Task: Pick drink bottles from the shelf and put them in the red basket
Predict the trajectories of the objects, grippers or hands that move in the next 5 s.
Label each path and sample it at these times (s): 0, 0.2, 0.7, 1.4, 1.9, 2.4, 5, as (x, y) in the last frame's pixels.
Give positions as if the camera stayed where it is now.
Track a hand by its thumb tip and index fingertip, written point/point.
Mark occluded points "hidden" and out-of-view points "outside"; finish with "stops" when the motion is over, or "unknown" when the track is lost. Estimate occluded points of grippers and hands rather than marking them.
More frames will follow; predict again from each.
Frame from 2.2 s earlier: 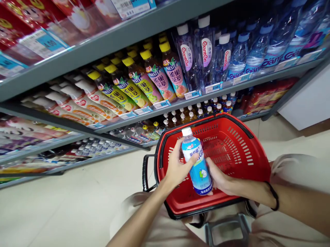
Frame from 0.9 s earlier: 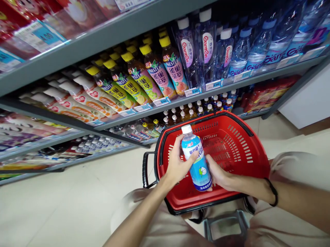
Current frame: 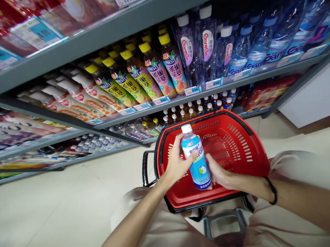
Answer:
light blue drink bottle with white cap: (196, 158) (196, 159) (196, 158) (195, 158) (182, 142) (183, 133) (209, 139)
left hand: (198, 150)/(189, 137) (198, 150)/(188, 137) (198, 151)/(189, 137) (189, 141)/(188, 134) (158, 126)/(169, 126) (162, 126)/(167, 126) (242, 98)/(237, 90)
right hand: (203, 154)/(199, 175) (204, 154)/(199, 175) (203, 154)/(198, 175) (202, 152)/(196, 173) (197, 158)/(200, 140) (202, 138)/(203, 135) (236, 169)/(233, 161)

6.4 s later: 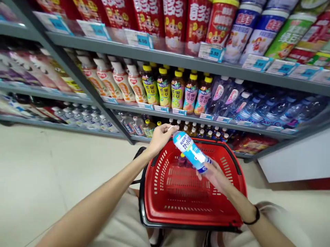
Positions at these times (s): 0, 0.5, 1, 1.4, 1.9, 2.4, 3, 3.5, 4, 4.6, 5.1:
left hand: (179, 126)/(176, 131) (175, 126)/(171, 136) (176, 130)/(172, 138) stops
right hand: (204, 163)/(199, 160) (210, 167)/(213, 157) (207, 162)/(209, 153) (211, 156)/(200, 166) (209, 161)/(204, 165) (214, 155)/(204, 167) (210, 158)/(197, 168) (208, 159)/(206, 156) (208, 159)/(206, 162) stops

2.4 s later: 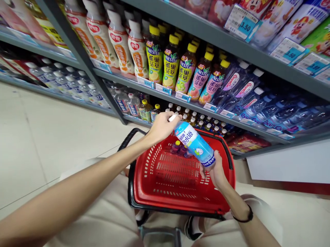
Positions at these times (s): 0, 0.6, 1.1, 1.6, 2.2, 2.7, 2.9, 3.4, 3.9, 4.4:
right hand: (215, 149)/(201, 159) (211, 151)/(194, 159) (208, 152)/(205, 149) (208, 152)/(204, 154) (210, 153)/(205, 156) (209, 155)/(205, 156) (205, 157)/(203, 157) (201, 159)/(206, 147) (207, 154)/(204, 156) (206, 156)/(204, 154)

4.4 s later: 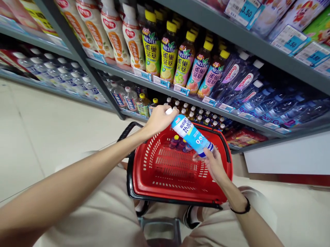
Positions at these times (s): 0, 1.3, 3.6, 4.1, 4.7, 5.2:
light blue drink bottle with white cap: (192, 134) (189, 140) (195, 150) (195, 150) (195, 150) hidden
dark blue and yellow labelled bottle: hidden hidden hidden hidden (274, 143) (193, 134)
left hand: (177, 111)/(171, 119) (182, 116)/(171, 123) (225, 131)/(219, 129) (224, 132)/(221, 129) (276, 124)/(266, 121) (185, 114)/(180, 118)
right hand: (204, 148)/(202, 147) (207, 144)/(195, 153) unknown

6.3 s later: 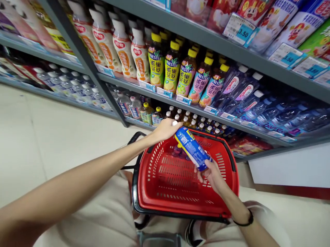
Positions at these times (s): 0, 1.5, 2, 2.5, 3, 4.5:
right hand: (205, 159)/(199, 159) (212, 151)/(204, 159) (209, 152)/(201, 156) (205, 154)/(195, 162) (206, 154)/(196, 159) (203, 154)/(193, 170)

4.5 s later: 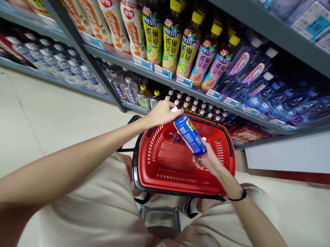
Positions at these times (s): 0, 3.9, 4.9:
dark blue and yellow labelled bottle: (189, 133) (166, 142) (166, 142)
dark blue and yellow labelled bottle: hidden (249, 145) (196, 130)
left hand: (183, 111)/(173, 117) (172, 128)/(167, 126) (203, 113)/(204, 120)
right hand: (202, 139)/(192, 154) (256, 139)/(259, 141) (203, 141)/(191, 148)

